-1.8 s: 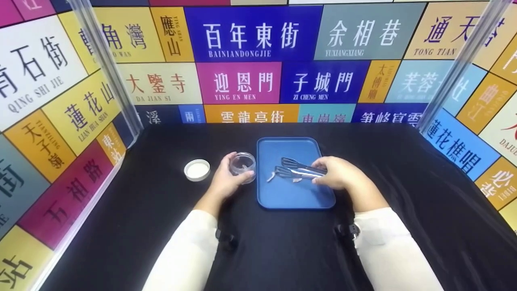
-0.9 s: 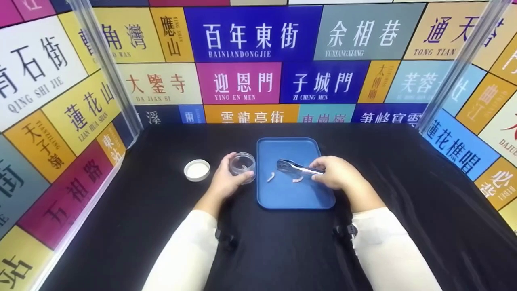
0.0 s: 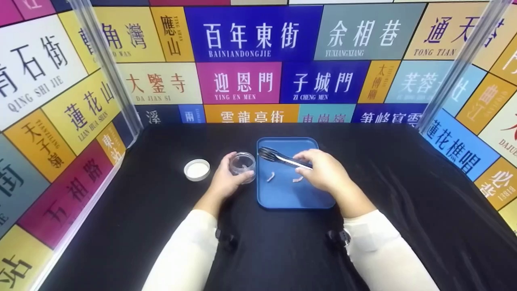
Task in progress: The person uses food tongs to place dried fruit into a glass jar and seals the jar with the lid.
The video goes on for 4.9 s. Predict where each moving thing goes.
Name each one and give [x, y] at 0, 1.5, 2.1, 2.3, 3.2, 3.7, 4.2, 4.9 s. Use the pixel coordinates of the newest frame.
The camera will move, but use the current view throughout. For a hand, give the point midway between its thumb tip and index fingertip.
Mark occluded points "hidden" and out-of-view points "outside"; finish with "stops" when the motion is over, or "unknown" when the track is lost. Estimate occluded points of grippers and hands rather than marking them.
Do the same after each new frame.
metal food tongs with black tips: [287, 160] [272, 160] [283, 159] [289, 160] [292, 173] [292, 174] [292, 174] [294, 169]
right hand: [300, 161] [286, 161] [296, 159] [302, 161] [308, 174] [307, 176] [307, 177] [309, 172]

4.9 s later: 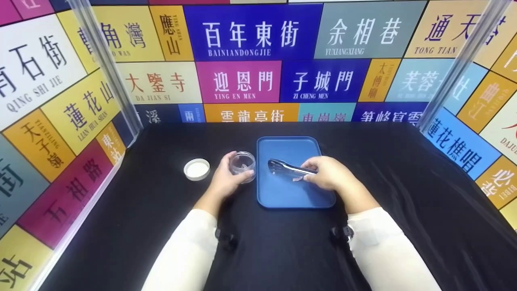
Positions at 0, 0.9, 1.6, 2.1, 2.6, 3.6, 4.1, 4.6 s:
metal food tongs with black tips: [294, 168] [294, 159] [285, 157] [271, 163] [271, 161] [301, 164] [316, 171] [321, 174]
small pale dried fruit piece: [274, 170] [273, 155] [263, 152] [246, 159] hidden hidden hidden hidden
right hand: [309, 171] [307, 160] [295, 159] [284, 163] [284, 164] [314, 166] [331, 172] [337, 175]

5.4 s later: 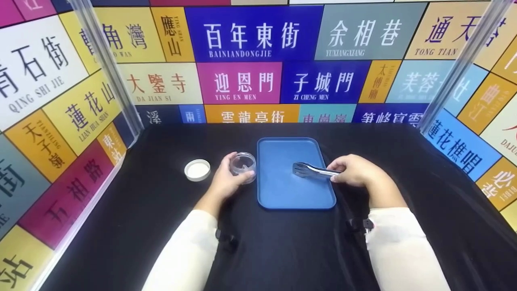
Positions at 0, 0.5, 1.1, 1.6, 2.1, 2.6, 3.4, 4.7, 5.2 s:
metal food tongs with black tips: [319, 171] [317, 167] [304, 162] [289, 158] [277, 159] [270, 162] [277, 157] [331, 148] [352, 150]
small pale dried fruit piece: [300, 173] [297, 168] [283, 159] [268, 153] [255, 152] [246, 156] hidden hidden hidden
right hand: [334, 173] [332, 169] [318, 162] [303, 159] [290, 160] [283, 163] [289, 158] [342, 149] [363, 151]

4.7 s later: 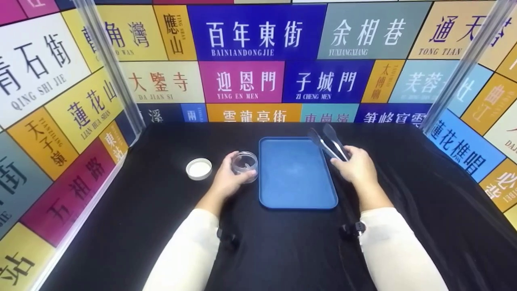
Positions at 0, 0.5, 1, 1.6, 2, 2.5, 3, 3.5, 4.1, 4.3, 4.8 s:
metal food tongs with black tips: [334, 148] [355, 150] [365, 158] [367, 162] stops
left hand: [251, 158] [251, 158] [251, 159] [251, 159] [251, 158] [251, 159] [251, 158] [251, 158] [246, 151] stops
right hand: [344, 149] [366, 151] [373, 157] [373, 160] [369, 149] [335, 143] [302, 149] [273, 156] [257, 162] [254, 162] [251, 165]

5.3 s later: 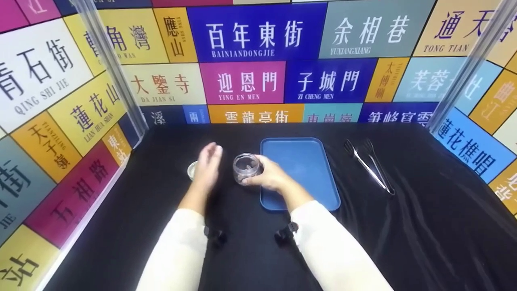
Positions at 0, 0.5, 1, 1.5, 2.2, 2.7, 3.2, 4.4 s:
small clear glass jar: [247, 168] [247, 168] [247, 169] [246, 165] [245, 158] [246, 158] [245, 158] [246, 165]
round white jar lid: [195, 171] [195, 171] [201, 169] [201, 166] [210, 158] [214, 158] [216, 154] [233, 162]
left hand: [222, 142] [200, 145] [206, 160] [206, 159] [216, 151] [218, 151] [221, 146] [239, 150]
right hand: [251, 166] [252, 166] [251, 165] [251, 163] [251, 155] [249, 155] [248, 156] [244, 163]

